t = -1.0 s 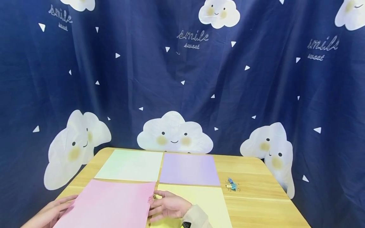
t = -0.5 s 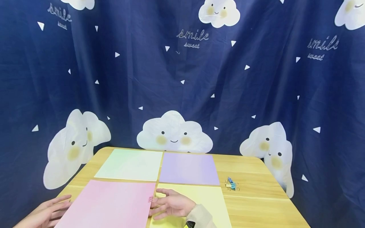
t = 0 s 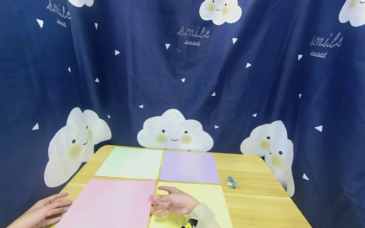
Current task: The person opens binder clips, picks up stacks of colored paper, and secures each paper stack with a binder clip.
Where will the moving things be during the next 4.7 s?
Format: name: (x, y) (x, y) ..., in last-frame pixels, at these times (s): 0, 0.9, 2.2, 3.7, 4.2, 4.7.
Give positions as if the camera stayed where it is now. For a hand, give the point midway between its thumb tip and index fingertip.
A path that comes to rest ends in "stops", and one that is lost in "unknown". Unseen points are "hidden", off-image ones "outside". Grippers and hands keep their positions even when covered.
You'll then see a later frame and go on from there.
left hand: (65, 203) (83, 182) (95, 169) (105, 171) stops
right hand: (156, 195) (187, 173) (237, 179) (239, 184) stops

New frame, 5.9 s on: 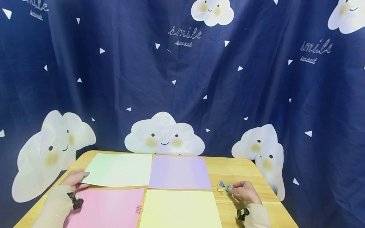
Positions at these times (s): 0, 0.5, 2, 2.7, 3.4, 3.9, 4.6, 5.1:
light green paper stack: hidden hidden (117, 165) (119, 165) (125, 164) (130, 163) (136, 163) (140, 165)
teal binder clip: (229, 189) (228, 189) (229, 182) stops
right hand: (230, 189) (231, 187) (234, 182) stops

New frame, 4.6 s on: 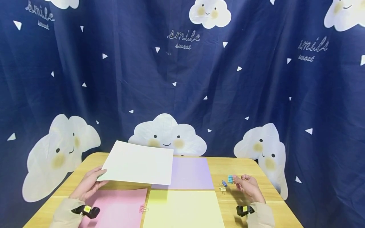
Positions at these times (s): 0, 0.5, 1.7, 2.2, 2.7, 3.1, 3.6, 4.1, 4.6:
light green paper stack: (139, 163) (143, 166) (151, 168) (153, 170) (155, 171) (159, 172) (162, 172) stops
teal binder clip: (230, 179) (230, 179) (229, 177) (228, 175) (223, 174) (219, 173) (216, 173) (208, 173) (203, 173)
left hand: (106, 168) (109, 168) (115, 171) (117, 173) (120, 173) (124, 173) (128, 174) (130, 175) (131, 175)
right hand: (238, 180) (238, 179) (237, 178) (236, 176) (231, 175) (227, 175) (223, 174) (215, 174) (210, 175)

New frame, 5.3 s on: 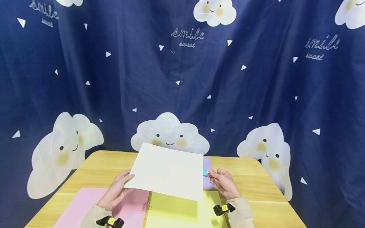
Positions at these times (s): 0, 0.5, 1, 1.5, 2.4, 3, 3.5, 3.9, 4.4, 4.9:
right hand: (213, 175) (212, 175) (211, 173) (208, 170) (203, 169) stops

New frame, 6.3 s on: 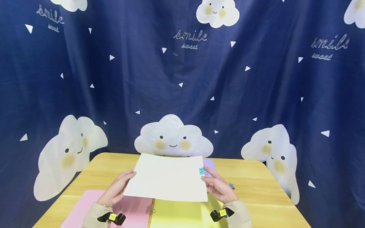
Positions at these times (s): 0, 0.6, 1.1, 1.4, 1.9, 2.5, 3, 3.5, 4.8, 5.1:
light green paper stack: (168, 177) (164, 175) (157, 173) (151, 171) (144, 170) (139, 170) (132, 169) (129, 171) (126, 171) (126, 172)
teal binder clip: (202, 171) (198, 167) (190, 164) (184, 163) (177, 161) (170, 159) (162, 162) (157, 164) (155, 165) (155, 165)
left hand: (134, 172) (128, 171) (122, 170) (118, 167) (113, 166) (109, 166) (102, 168) (99, 169) (91, 171) (91, 170)
right hand: (202, 173) (198, 168) (189, 166) (184, 164) (177, 162) (168, 160) (158, 163) (156, 168) (152, 168) (153, 167)

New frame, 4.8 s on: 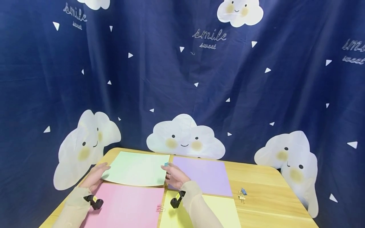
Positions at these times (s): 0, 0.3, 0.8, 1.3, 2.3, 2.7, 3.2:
left hand: (105, 165) (106, 164) (104, 161) (118, 159) (148, 174) (159, 180) (165, 187)
right hand: (163, 166) (164, 166) (169, 165) (187, 163) (242, 176) (245, 185) (245, 189)

